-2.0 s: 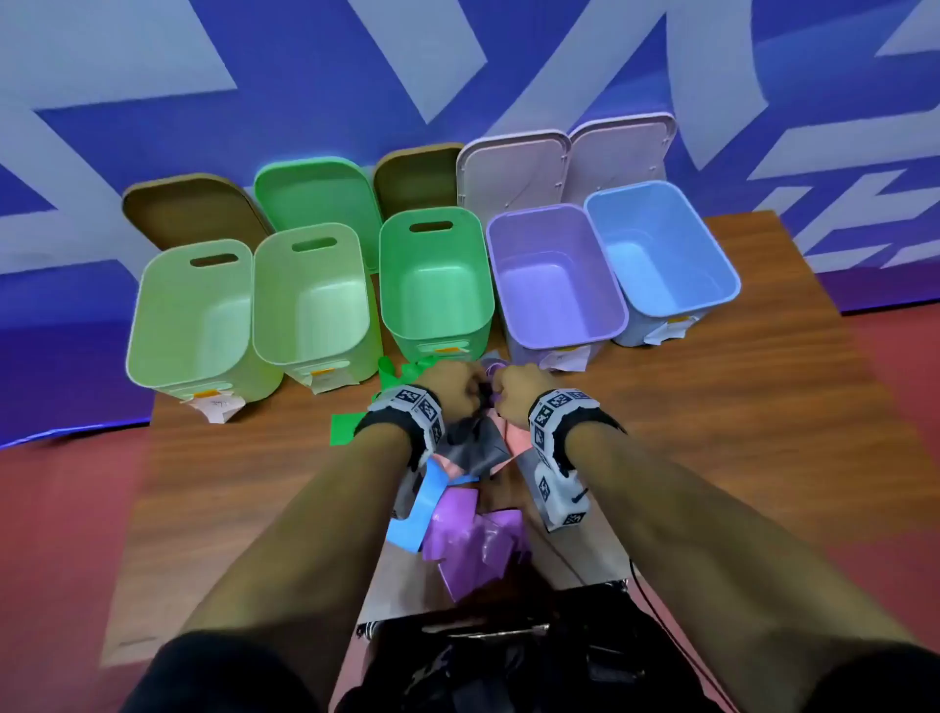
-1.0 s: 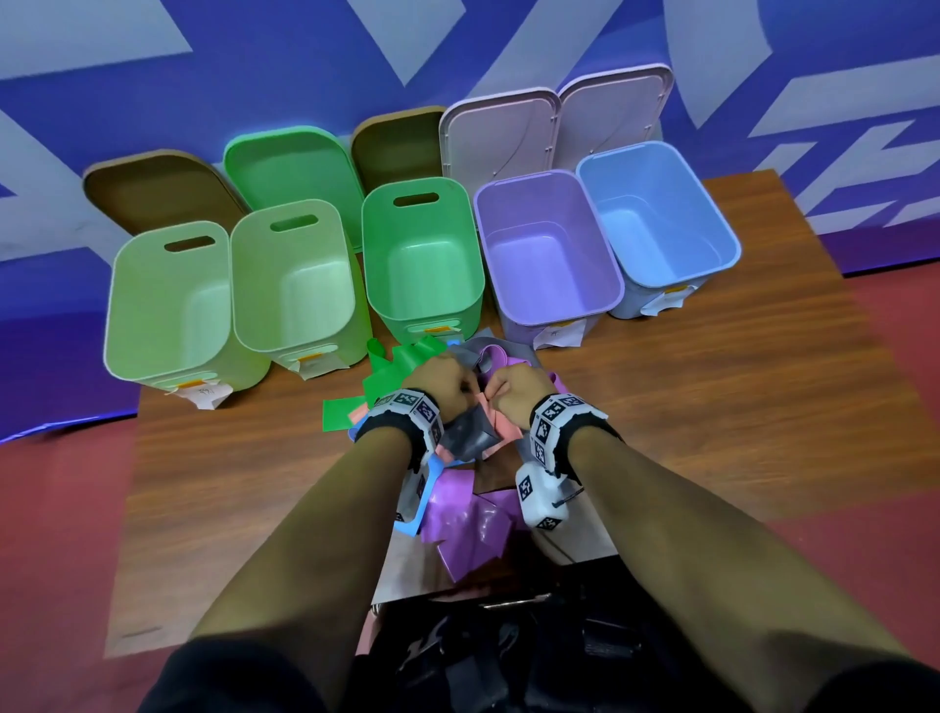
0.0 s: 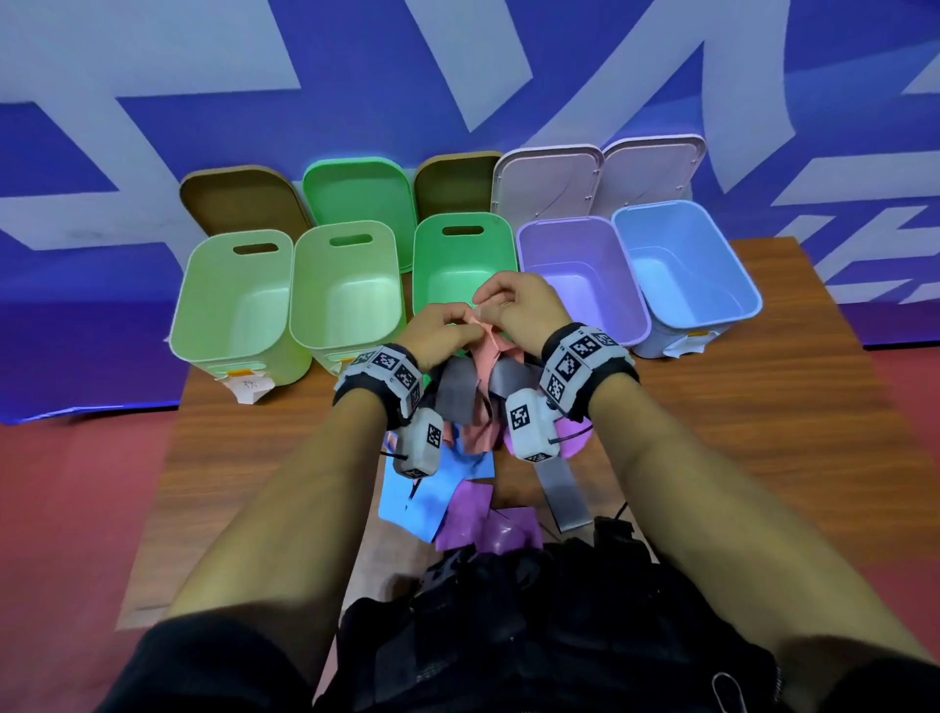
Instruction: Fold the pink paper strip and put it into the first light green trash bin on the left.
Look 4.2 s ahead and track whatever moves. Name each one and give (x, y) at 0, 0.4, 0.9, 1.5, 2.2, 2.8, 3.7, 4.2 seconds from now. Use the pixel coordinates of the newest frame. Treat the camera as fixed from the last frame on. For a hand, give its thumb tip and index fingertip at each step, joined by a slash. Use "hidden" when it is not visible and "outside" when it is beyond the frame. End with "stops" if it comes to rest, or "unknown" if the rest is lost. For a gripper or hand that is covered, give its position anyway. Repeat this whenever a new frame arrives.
pink paper strip: (485, 375) (480, 362) (483, 368) (481, 363) (479, 362) (483, 367) (499, 346) (507, 343)
left hand: (475, 335)/(479, 336) (482, 317)/(477, 323) (484, 320)/(483, 317) (476, 313)/(484, 307) (466, 321)/(474, 313) (471, 319)/(467, 318) (485, 284)/(491, 288) (475, 326)/(481, 307)
right hand: (476, 313)/(477, 303) (503, 318)/(494, 298) (504, 317)/(493, 312) (513, 310)/(497, 310) (501, 317)/(504, 342) (493, 331)/(486, 319) (512, 278)/(510, 297) (512, 264)/(510, 285)

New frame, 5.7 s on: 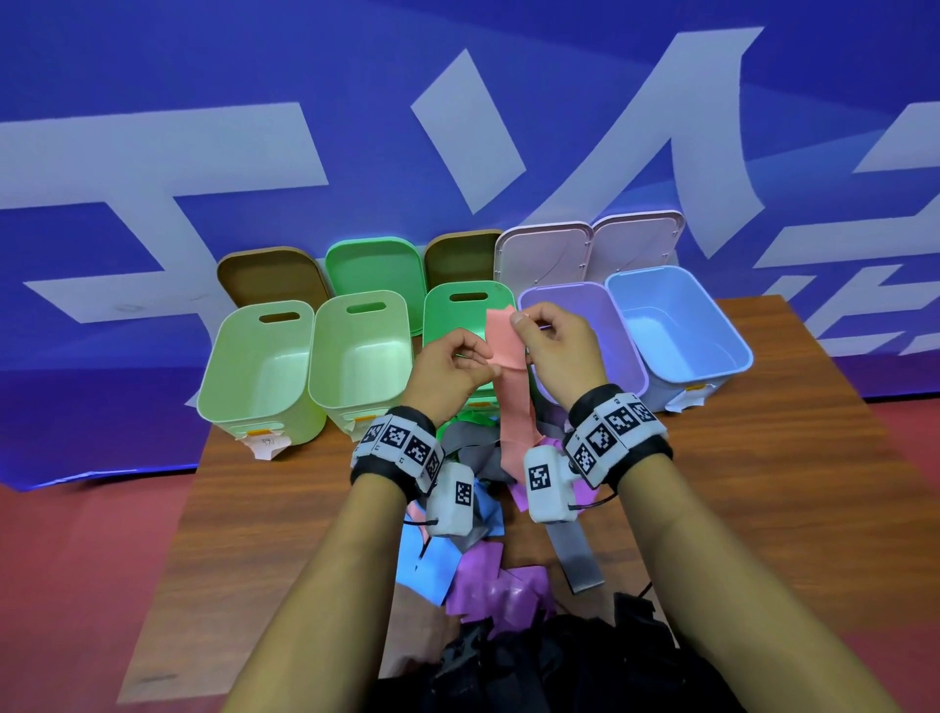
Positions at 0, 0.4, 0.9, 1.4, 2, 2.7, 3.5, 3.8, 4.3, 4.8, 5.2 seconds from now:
pink paper strip: (513, 390) (507, 393) (503, 372) (494, 364) (494, 364) (489, 366) (496, 357) (495, 336) (487, 348) (474, 399) (459, 454)
left hand: (496, 373)/(487, 357) (489, 365)/(494, 353) (489, 313)/(489, 305) (481, 307)/(480, 283) (486, 303)/(488, 287) (485, 305)/(489, 296) (488, 291)/(490, 283) (483, 258)/(483, 255) (481, 281)/(481, 274) (457, 368)/(455, 359) (413, 441)/(420, 434)
right hand: (516, 314)/(513, 328) (519, 322)/(518, 330) (531, 310)/(510, 277) (512, 310)/(503, 299) (522, 298)/(507, 289) (504, 308)/(502, 300) (506, 291)/(506, 276) (507, 262)/(506, 259) (498, 280)/(496, 275) (471, 362)/(472, 357) (443, 435)/(440, 427)

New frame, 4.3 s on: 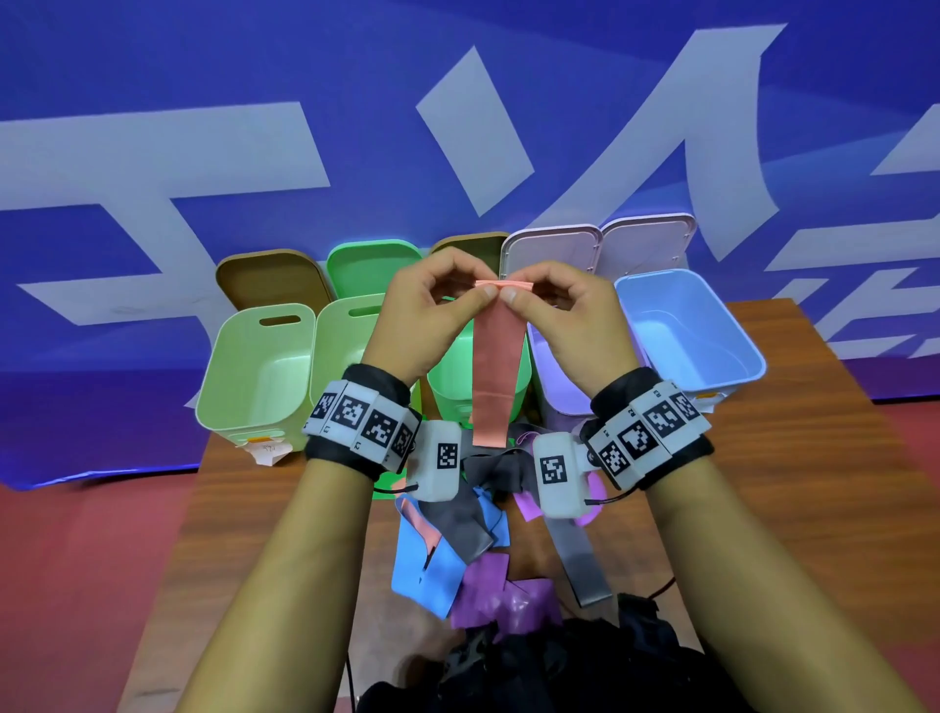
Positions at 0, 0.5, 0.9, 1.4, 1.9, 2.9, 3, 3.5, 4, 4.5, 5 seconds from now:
pink paper strip: (496, 363) (481, 412) (465, 465) (445, 477) (438, 481) (451, 434) (453, 424) (474, 380) (477, 360) (484, 361) (479, 354)
left hand: (491, 292)/(491, 286) (464, 379)/(461, 370) (418, 451)/(425, 445) (400, 481)/(411, 482) (398, 495)/(407, 503) (409, 412)/(420, 395) (422, 397)/(424, 379) (463, 339)/(470, 323) (465, 303)/(468, 282) (463, 297)/(465, 273) (468, 288)/(467, 268)
right hand: (508, 292)/(506, 288) (479, 374)/(479, 368) (448, 446)/(445, 438) (434, 461)/(429, 455) (424, 460)/(420, 453) (432, 397)/(430, 382) (447, 389)/(439, 371) (488, 341)/(489, 320) (491, 310)/(491, 284) (491, 297)/(492, 278) (491, 285)/(497, 277)

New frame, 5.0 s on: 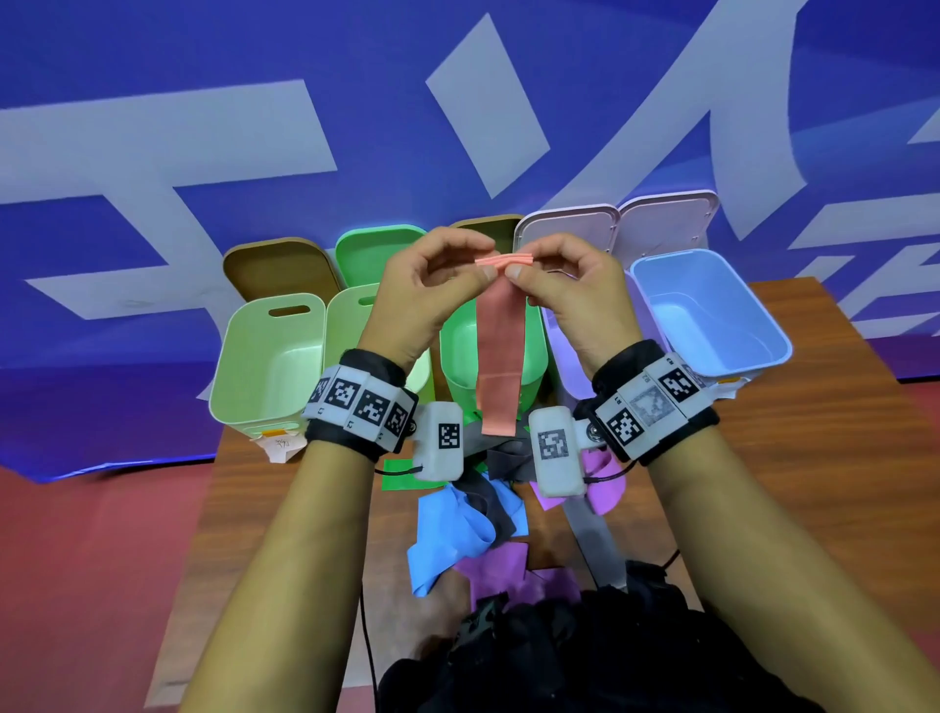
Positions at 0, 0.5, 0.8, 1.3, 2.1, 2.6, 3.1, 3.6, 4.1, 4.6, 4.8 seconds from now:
pink paper strip: (501, 344) (492, 343) (480, 348) (472, 326) (397, 362) (313, 402) (339, 462) (335, 476) (345, 474) (338, 474) (335, 481)
left hand: (489, 275)/(486, 253) (481, 264)/(482, 257) (470, 265)/(470, 255) (509, 350)/(494, 309) (407, 384)/(397, 372) (307, 413)/(302, 413) (316, 457)/(308, 466) (314, 471)/(305, 478) (320, 478)/(317, 480) (305, 467)/(302, 470) (310, 484)/(310, 478)
right hand: (512, 271)/(519, 263) (502, 270)/(505, 267) (492, 279)/(495, 277) (487, 272)/(490, 269) (431, 324)/(428, 337) (359, 375)/(354, 380) (376, 444)/(371, 449) (367, 478)/(370, 469) (385, 472)/(382, 467) (380, 464)/(385, 461) (376, 475)/(382, 477)

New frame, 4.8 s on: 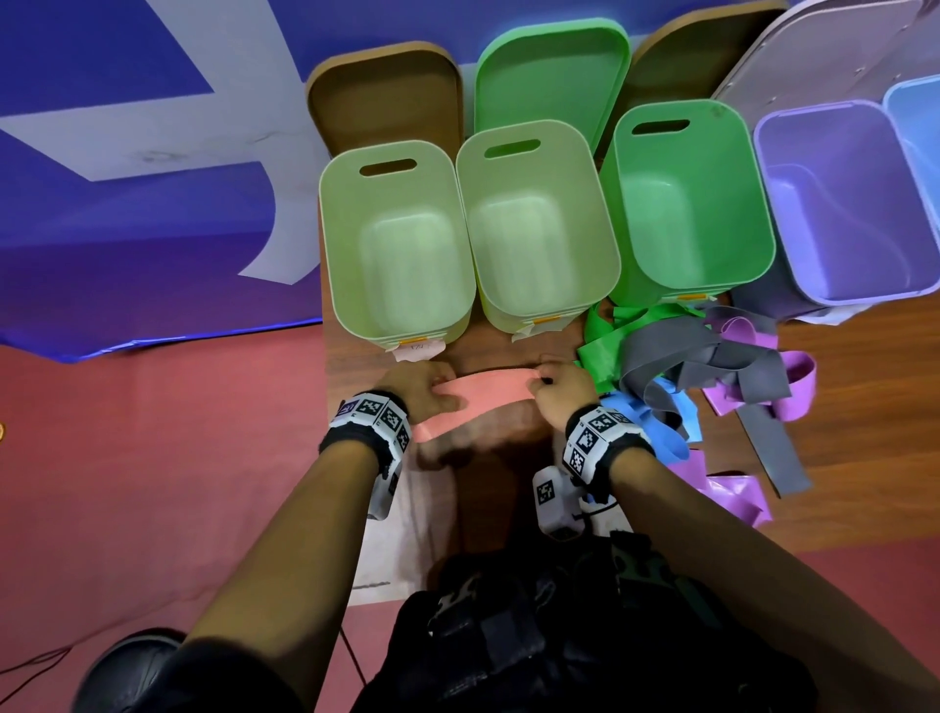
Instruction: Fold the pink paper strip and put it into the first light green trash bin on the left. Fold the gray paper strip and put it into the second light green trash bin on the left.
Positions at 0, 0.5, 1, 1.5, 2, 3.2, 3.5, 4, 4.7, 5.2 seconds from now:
pink paper strip: (482, 391) (496, 379) (494, 371) (492, 371) (484, 375) (475, 372) stops
green paper strip: (604, 348) (604, 348) (604, 348) (604, 348) (604, 348) (604, 348) (604, 348) (604, 348) (597, 359) (637, 361)
left hand: (461, 398)/(452, 388) (474, 378)/(445, 383) (462, 403)/(438, 382) (475, 396)/(437, 362) (429, 387)/(416, 382) (395, 377)/(392, 365) (384, 385)/(389, 361) (375, 383)/(382, 371) (444, 393)/(444, 393) (569, 376)/(565, 371)
right hand: (530, 384)/(530, 383) (551, 364)/(551, 364) (562, 356)/(560, 353) (564, 355)/(562, 351) (569, 360)/(569, 354) (556, 380)/(566, 361) (571, 368)/(570, 357) (578, 374)/(565, 362) (586, 392)/(574, 389) (677, 366)/(672, 365)

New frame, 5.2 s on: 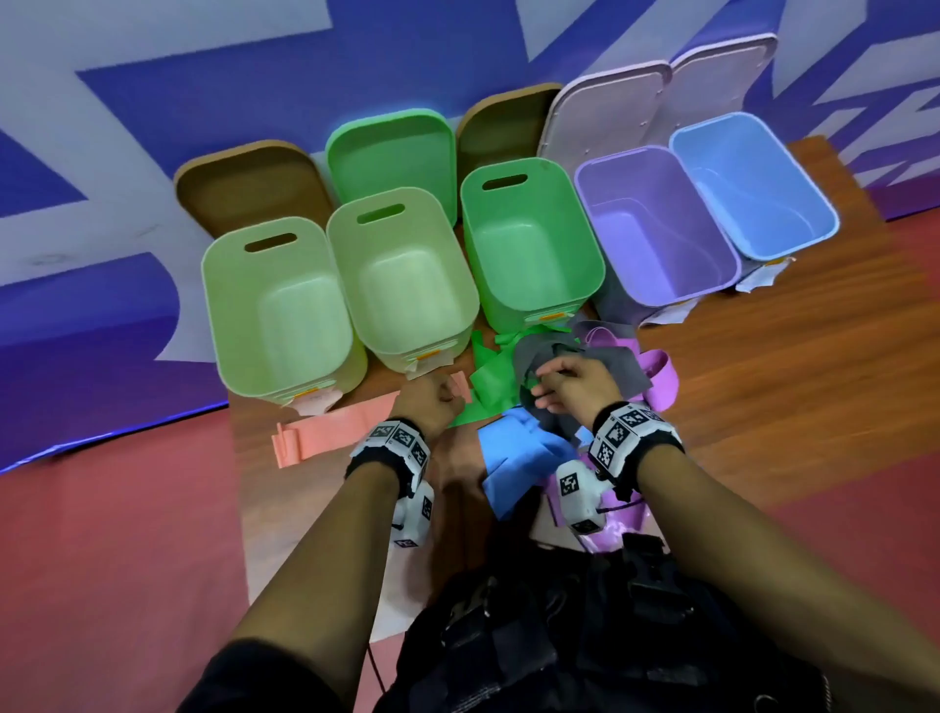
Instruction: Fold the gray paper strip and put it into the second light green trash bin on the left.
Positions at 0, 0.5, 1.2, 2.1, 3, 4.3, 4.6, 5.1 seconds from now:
gray paper strip: (546, 359) (550, 370) (518, 363) (515, 367) (540, 319) (555, 273) (557, 271) (561, 292)
green paper strip: (495, 376) (586, 316) (577, 403) stops
left hand: (458, 402)/(455, 399) (540, 340)/(519, 337) (505, 373)/(505, 370) (503, 323)/(509, 326) (502, 266)/(529, 272) (554, 209)/(577, 200) (553, 230)/(576, 209) (562, 223)/(574, 210)
right hand: (548, 378)/(541, 377) (577, 360)/(582, 353) (558, 394)/(555, 358) (534, 328)/(534, 328) (551, 254)/(552, 253) (594, 191)/(593, 183) (599, 201)/(595, 190) (605, 210)/(603, 199)

